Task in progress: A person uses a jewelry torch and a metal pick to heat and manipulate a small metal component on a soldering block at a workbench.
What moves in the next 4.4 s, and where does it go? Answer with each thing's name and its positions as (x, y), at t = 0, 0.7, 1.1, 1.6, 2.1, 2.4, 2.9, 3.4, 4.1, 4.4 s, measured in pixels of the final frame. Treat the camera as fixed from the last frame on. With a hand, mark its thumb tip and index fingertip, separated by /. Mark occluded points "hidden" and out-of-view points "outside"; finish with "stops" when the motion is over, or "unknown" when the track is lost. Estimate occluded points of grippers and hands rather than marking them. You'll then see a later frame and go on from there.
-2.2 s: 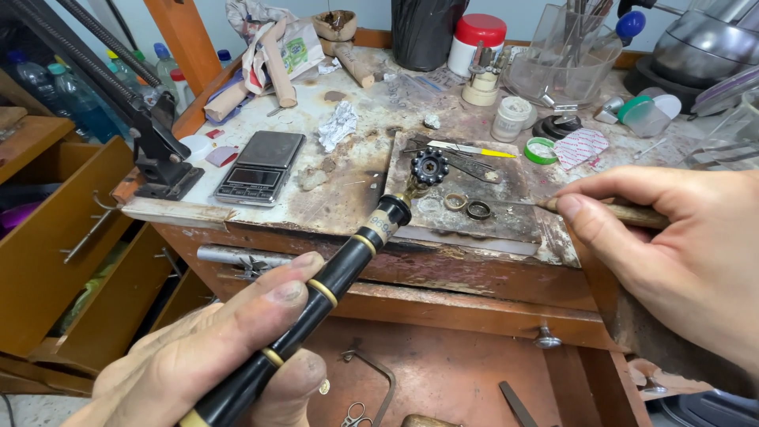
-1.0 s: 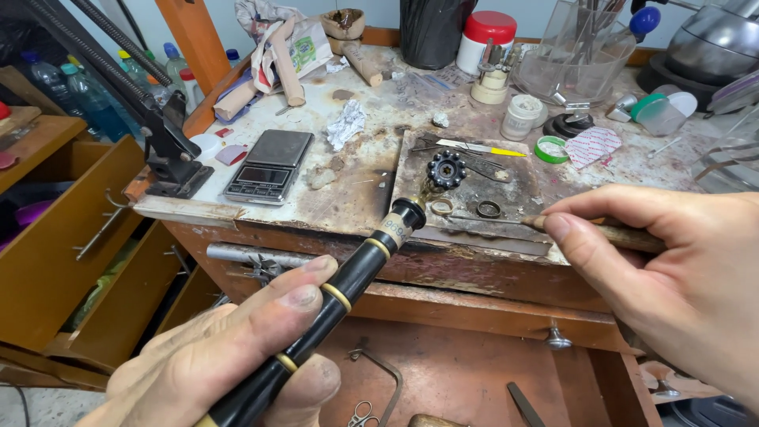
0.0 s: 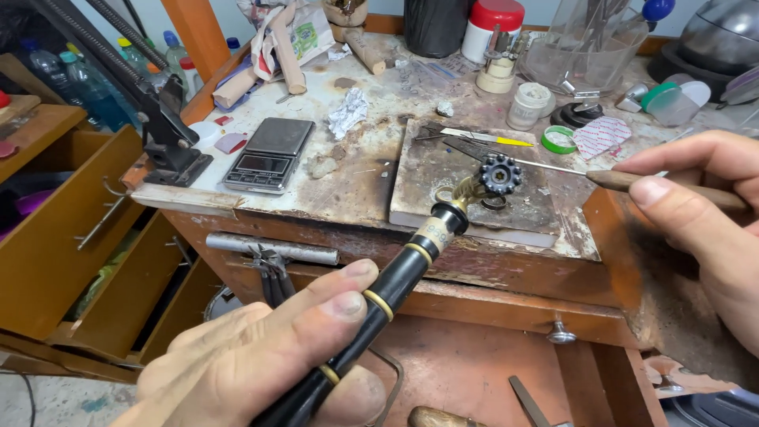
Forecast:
black and brass jewelry torch: (384, 297) (383, 298) (381, 300) (362, 300) (379, 298) (325, 251) (330, 224) (340, 243) (341, 245) (341, 250)
wooden-handled metal pick: (623, 181) (631, 170) (628, 171) (626, 172) (623, 168) (595, 146) (558, 140) (553, 131) (530, 146) (528, 145)
left hand: outside/(337, 320) outside/(333, 323) outside/(331, 324) outside/(328, 325) outside/(337, 323) outside/(323, 307) (283, 386)/(297, 240) (283, 297)/(302, 221) (287, 341)/(306, 232) (288, 277)/(314, 234)
right hand: (639, 185)/(618, 172) (675, 177)/(640, 169) (674, 178)/(640, 168) (672, 181)/(639, 166) (661, 177)/(648, 158) (630, 151)/(615, 135) (574, 144)/(564, 134) (541, 136)/(530, 128) (535, 154)/(529, 141) (532, 151)/(527, 140)

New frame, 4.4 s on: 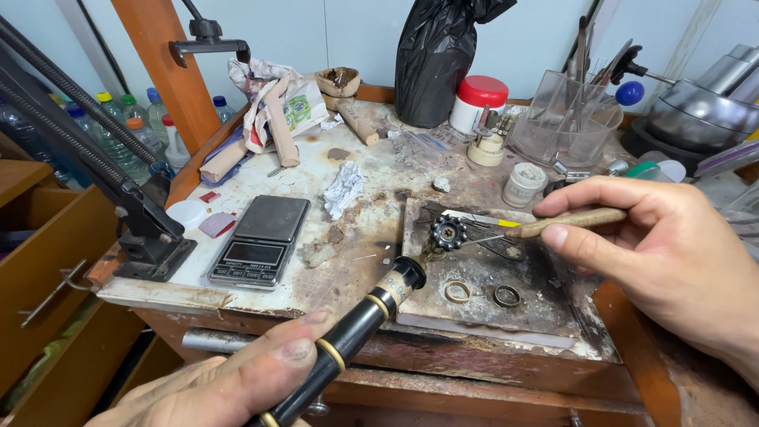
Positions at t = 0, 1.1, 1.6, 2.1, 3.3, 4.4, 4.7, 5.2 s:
black and brass jewelry torch: (346, 337) (352, 342) (369, 362) (369, 362) outside (392, 422) outside (404, 423)
wooden-handled metal pick: (540, 228) (535, 230) (536, 231) (541, 230) (603, 254) (590, 253) stops
left hand: (288, 377)/(315, 316) (294, 419)/(320, 325) outside/(322, 362) outside/(325, 360) outside outside outside outside
right hand: (545, 235)/(537, 221) (538, 237)/(534, 228) (540, 240)/(535, 229) (543, 236)/(538, 227) (612, 255)/(603, 241) (589, 254)/(581, 243) (598, 251)/(587, 245) (594, 254)/(587, 248)

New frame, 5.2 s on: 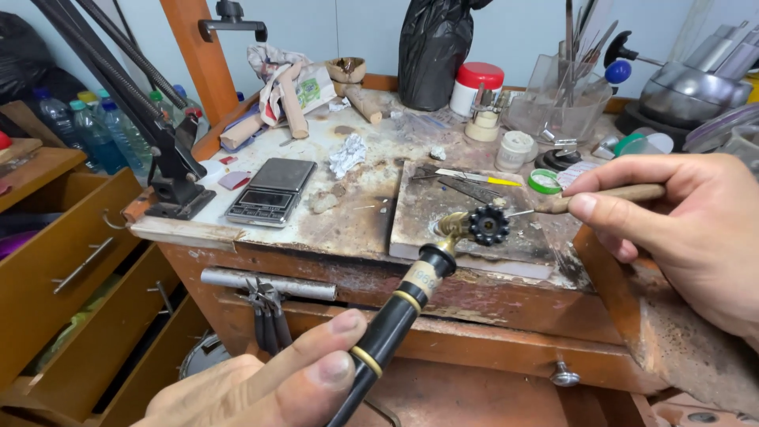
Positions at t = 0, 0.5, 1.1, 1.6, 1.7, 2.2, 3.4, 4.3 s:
black and brass jewelry torch: (385, 332) (330, 308) (359, 319) (382, 327) stops
wooden-handled metal pick: (570, 203) (572, 201) (634, 254) (615, 260) (613, 260) (609, 255) stops
left hand: (322, 420)/(346, 345) (323, 386)/(317, 295) (320, 376)/(312, 284) (335, 356)/(329, 265) (334, 353)/(328, 263) (322, 340)/(317, 254) (305, 319)/(307, 249) (292, 315)/(302, 257)
right hand: (573, 204)/(567, 201) (584, 200)/(573, 197) (640, 269)/(651, 244) (623, 271)/(621, 247) (624, 268)/(621, 244) (619, 260)/(615, 240) (619, 258)/(615, 237) (616, 252)/(614, 234)

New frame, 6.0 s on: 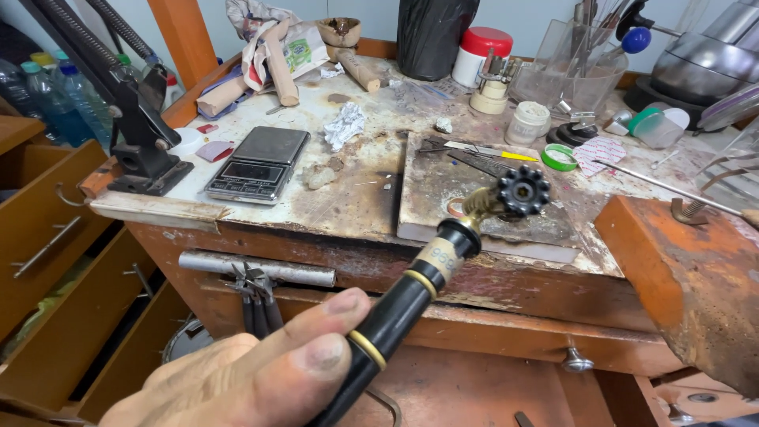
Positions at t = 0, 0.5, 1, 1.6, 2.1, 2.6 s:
black and brass jewelry torch: (389, 319) (378, 311) (317, 299) (360, 324) (332, 313) (311, 305)
wooden-handled metal pick: hidden hidden (653, 249) (637, 245) (596, 253) (613, 233)
left hand: (268, 322)/(294, 270) (262, 327)/(294, 277) (256, 296)/(298, 252) (250, 416)/(298, 341) outside/(281, 323) outside/(260, 305)

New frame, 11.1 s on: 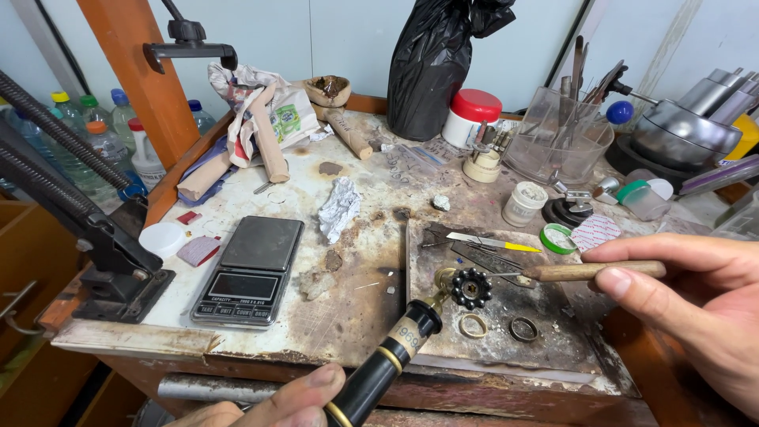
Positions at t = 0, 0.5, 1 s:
wooden-handled metal pick: (566, 272) (579, 261) (674, 271)
right hand: (605, 277)/(592, 255) (627, 266)/(607, 246) (748, 286)/(729, 259)

